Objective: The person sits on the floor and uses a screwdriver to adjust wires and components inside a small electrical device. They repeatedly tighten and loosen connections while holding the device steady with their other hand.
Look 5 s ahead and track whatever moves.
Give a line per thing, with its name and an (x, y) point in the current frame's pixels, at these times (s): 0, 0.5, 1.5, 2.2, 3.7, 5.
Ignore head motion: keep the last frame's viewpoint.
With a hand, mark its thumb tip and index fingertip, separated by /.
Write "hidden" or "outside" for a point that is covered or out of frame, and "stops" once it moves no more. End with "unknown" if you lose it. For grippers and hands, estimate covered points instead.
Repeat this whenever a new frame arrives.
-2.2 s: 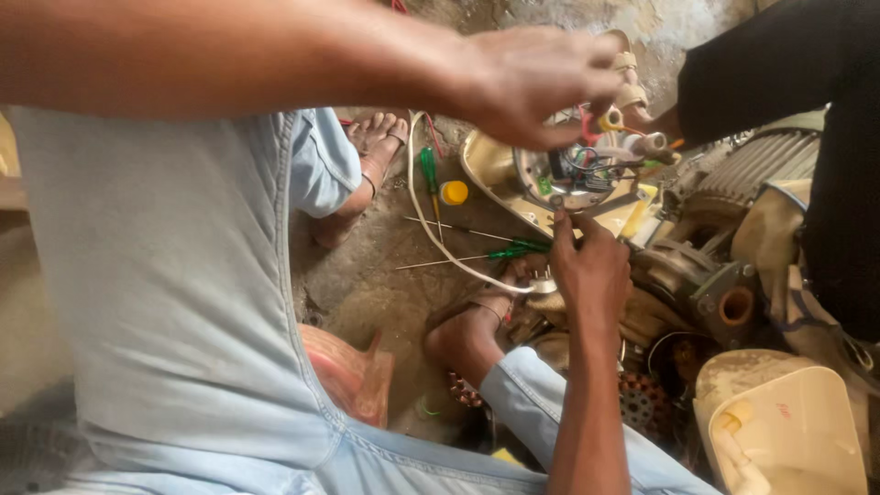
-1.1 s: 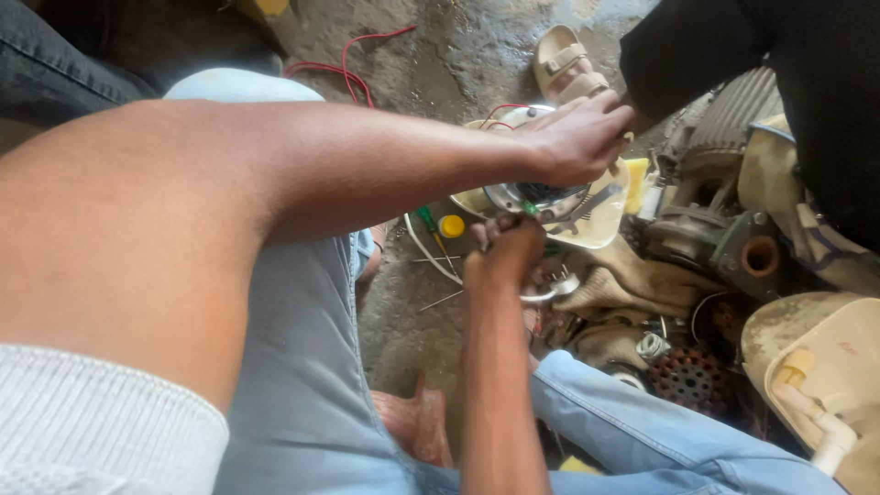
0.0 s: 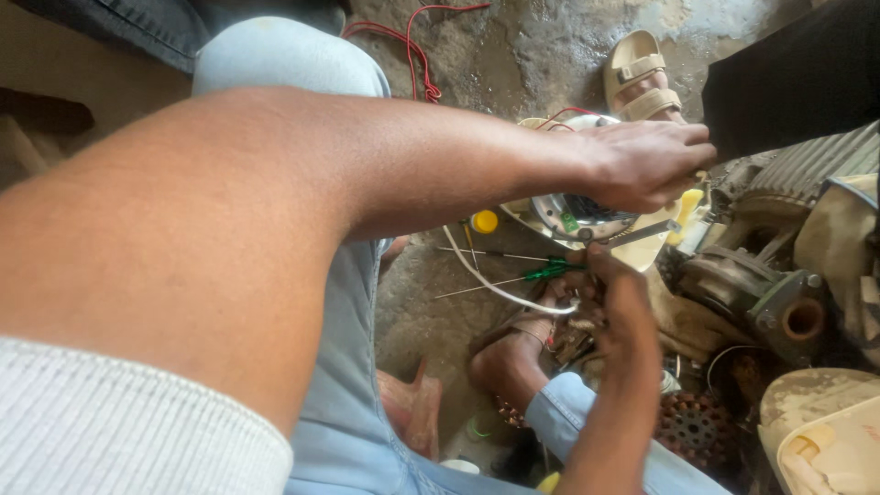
small metal wrench: (591, 243) (555, 256) (597, 255) (547, 246) (576, 249) (567, 252)
left hand: (686, 183)/(689, 173) (684, 188)/(691, 171) (683, 194)/(700, 175) (684, 194)/(694, 181) (682, 181)/(693, 167) (673, 190)/(657, 177)
right hand: (593, 252)/(573, 263) (578, 240)/(560, 247) (596, 251)/(596, 267) (570, 239)/(555, 240) (573, 258)/(572, 250) (561, 259)/(563, 256)

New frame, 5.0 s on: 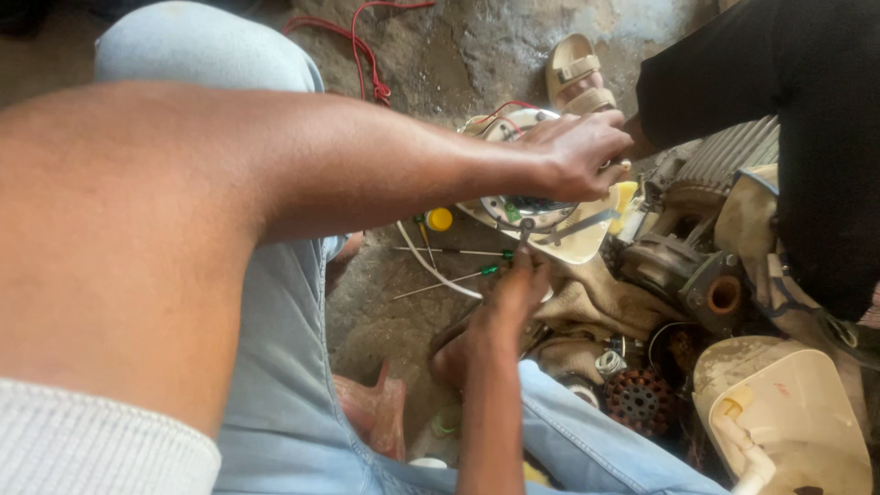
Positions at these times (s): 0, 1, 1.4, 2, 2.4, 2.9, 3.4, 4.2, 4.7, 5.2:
small metal wrench: (524, 238) (515, 204) (506, 205) (511, 215) (514, 222) (519, 231) (567, 241) (561, 235) (567, 231) (564, 224)
round metal heater tank with wires and pipes: (533, 176) (535, 160) (527, 162) (522, 160) (541, 167) (532, 159) (553, 163) (548, 159) (548, 161) (541, 162)
left hand: (621, 173)/(606, 161) (611, 148)/(634, 125) (609, 137)/(627, 137) (609, 145)/(630, 144) (614, 143)/(633, 144) (603, 132)/(612, 100) (591, 187)/(584, 147) (627, 153)/(583, 123) (617, 156)/(588, 146) (592, 149)/(616, 146)
right hand: (518, 245)/(520, 242) (507, 204)/(513, 203) (505, 208)/(499, 203) (505, 210)/(492, 209) (488, 210)/(464, 218) (536, 245)/(514, 256) (572, 259)/(550, 266) (564, 249)/(543, 264) (578, 232)/(582, 253) (579, 230)/(579, 232)

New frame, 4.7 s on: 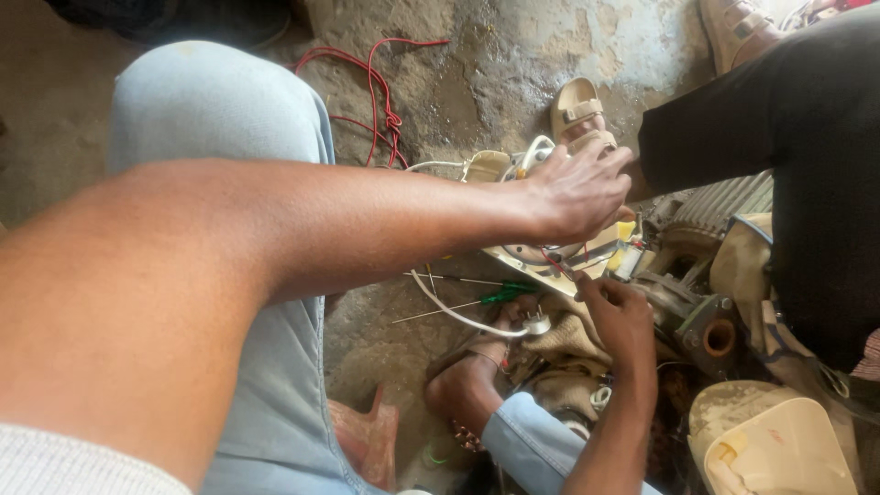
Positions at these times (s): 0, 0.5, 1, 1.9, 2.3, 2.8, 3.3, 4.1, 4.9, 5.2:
small metal wrench: (568, 272) (565, 266) (524, 252) (562, 255) (563, 265) (520, 268) (564, 274) (568, 264) (538, 268) (539, 277)
round metal heater tank with wires and pipes: (553, 206) (547, 206) (543, 193) (546, 200) (547, 205) (539, 206) (540, 201) (539, 197) stops
left hand: (620, 208)/(592, 195) (596, 198)/(619, 197) (603, 202)/(610, 199) (610, 205)/(610, 199) (612, 214)/(615, 206) (605, 206)/(610, 203) (605, 195)/(603, 182) (608, 204)/(609, 200) (595, 196)/(605, 194) (615, 171)/(611, 187)
right hand: (579, 275)/(582, 295) (579, 273)/(579, 274) (515, 236)/(506, 234) (575, 267)/(598, 288) (569, 267)/(578, 294) (510, 263)/(484, 273) (560, 293)/(547, 297) (581, 273)/(573, 282) (544, 287)/(519, 290) (547, 298)/(524, 298)

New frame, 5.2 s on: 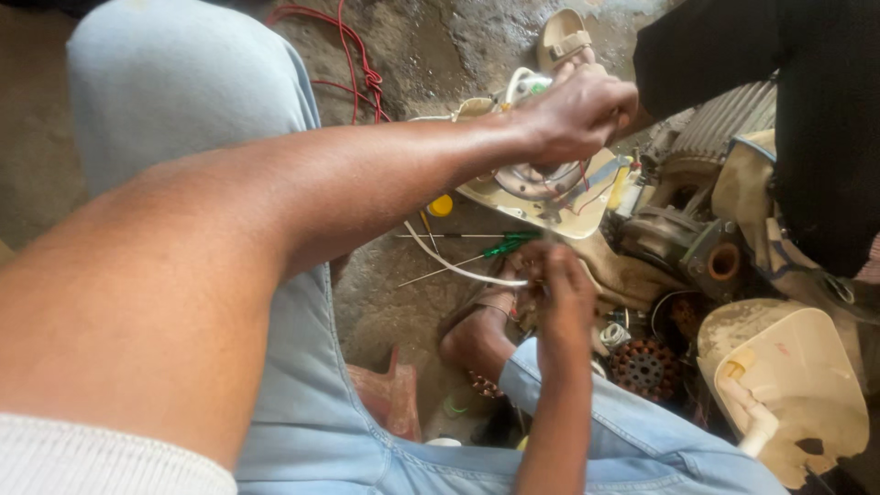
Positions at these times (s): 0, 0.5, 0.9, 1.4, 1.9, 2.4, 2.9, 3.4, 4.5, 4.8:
small metal wrench: (550, 228) (523, 202) (520, 183) (519, 179) (517, 173) (529, 179) (542, 186) (556, 193) (536, 178) (531, 175)
round metal heater tank with wires and pipes: (545, 142) (554, 146) (551, 153) (549, 151) (538, 131) (553, 114) (546, 109) (561, 111) (554, 103) (552, 104)
left hand: (620, 110)/(617, 127) (624, 123)/(625, 128) (619, 117)/(621, 121) (613, 124)/(618, 121) (593, 92)/(603, 99) (636, 82)/(642, 85) (636, 72)/(637, 76) (640, 67)/(638, 64) (639, 54)/(641, 53) (641, 59)/(639, 58)
right hand: (560, 248)/(536, 250) (526, 208)/(522, 210) (531, 194)/(534, 192) (530, 187)/(530, 190) (529, 186)/(518, 202) (504, 207)/(484, 204) (464, 173)/(462, 171) (570, 199)/(567, 199) (509, 167)/(498, 169) (536, 181)/(521, 198)

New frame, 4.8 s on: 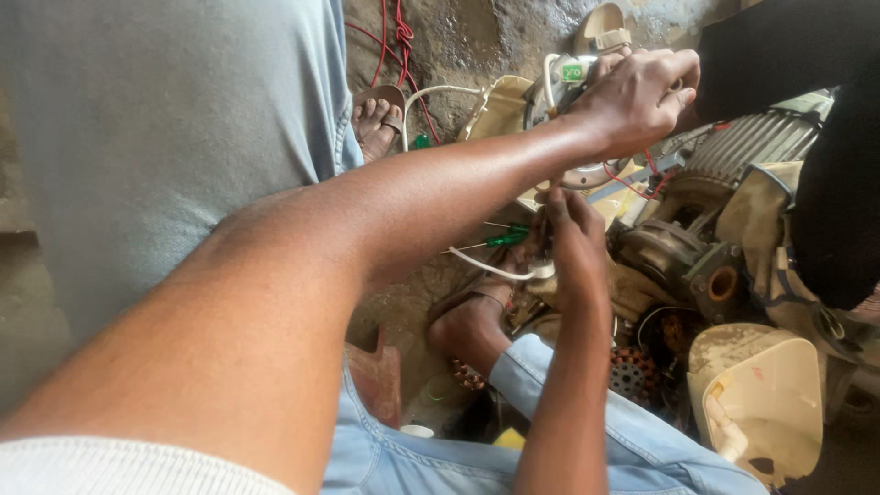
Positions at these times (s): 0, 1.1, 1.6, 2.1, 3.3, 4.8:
small metal wrench: (554, 188) hidden (586, 172) hidden hidden (533, 230)
round metal heater tank with wires and pipes: (586, 121) (581, 115) (594, 109) (599, 107) (602, 122) (598, 143)
left hand: (684, 94)/(681, 93) (691, 77)/(688, 76) (693, 92)/(692, 91) (689, 89)/(702, 84) (694, 92)/(708, 80) (554, 170)/(525, 179)
right hand: (559, 196)/(539, 209) (552, 169)/(526, 182) (572, 183)/(570, 200) (520, 144)/(505, 145) (533, 157)/(512, 160) (563, 206)/(546, 210)

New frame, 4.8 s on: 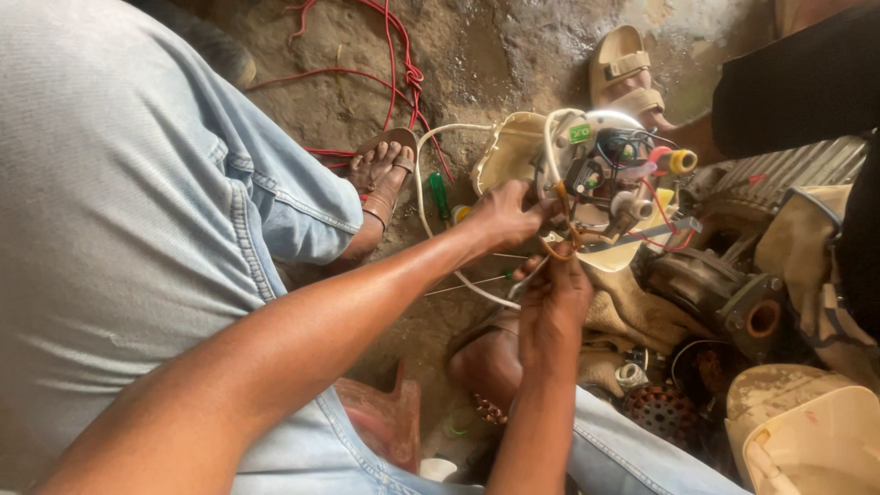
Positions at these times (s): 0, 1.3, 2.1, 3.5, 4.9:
small metal wrench: (533, 272) (548, 247) (586, 228) (573, 215) (569, 231)
round metal heater tank with wires and pipes: (602, 173) (596, 152) (606, 158) (594, 150) (574, 178)
left hand: (556, 204)/(529, 212) (539, 203)/(532, 194) (552, 196)/(540, 187) (546, 186)/(534, 183) (598, 232)/(639, 186)
right hand: (564, 247)/(546, 250) (564, 227)/(544, 241) (585, 228)/(594, 243) (569, 213)/(581, 232) (571, 239)/(557, 251)

